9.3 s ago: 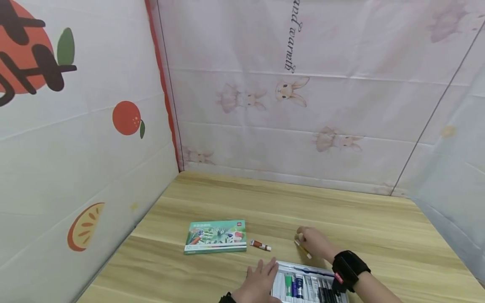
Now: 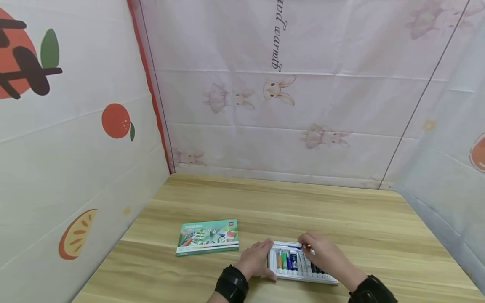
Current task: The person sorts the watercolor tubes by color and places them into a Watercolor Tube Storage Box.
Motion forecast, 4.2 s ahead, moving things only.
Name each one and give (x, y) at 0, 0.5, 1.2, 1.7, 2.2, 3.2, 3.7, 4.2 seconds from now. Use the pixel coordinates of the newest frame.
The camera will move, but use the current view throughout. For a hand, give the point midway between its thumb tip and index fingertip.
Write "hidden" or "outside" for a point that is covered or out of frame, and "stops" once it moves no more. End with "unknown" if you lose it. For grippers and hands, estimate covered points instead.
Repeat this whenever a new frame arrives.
reddish brown paint tube: (309, 248) (276, 253) (276, 255) (276, 256) (276, 261) (273, 262) hidden hidden
left hand: (272, 259) (272, 259) (272, 259) (272, 259) (272, 259) (270, 260) (278, 275) (277, 274)
right hand: (296, 247) (269, 259) (271, 267) (276, 268) (279, 270) (292, 265) (287, 260) (281, 256)

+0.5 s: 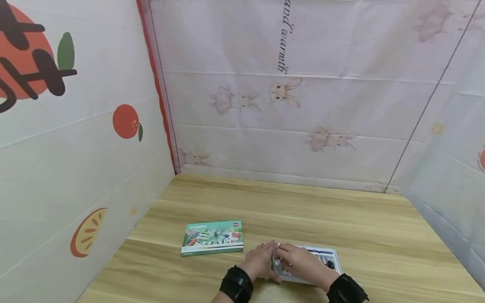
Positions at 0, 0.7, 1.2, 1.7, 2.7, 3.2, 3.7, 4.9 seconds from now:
left hand: (277, 261) (276, 260) (277, 261) (276, 261) (274, 262) (282, 277) stops
right hand: (274, 261) (275, 268) (281, 270) (284, 272) (297, 267) (291, 262) (285, 258) (285, 255)

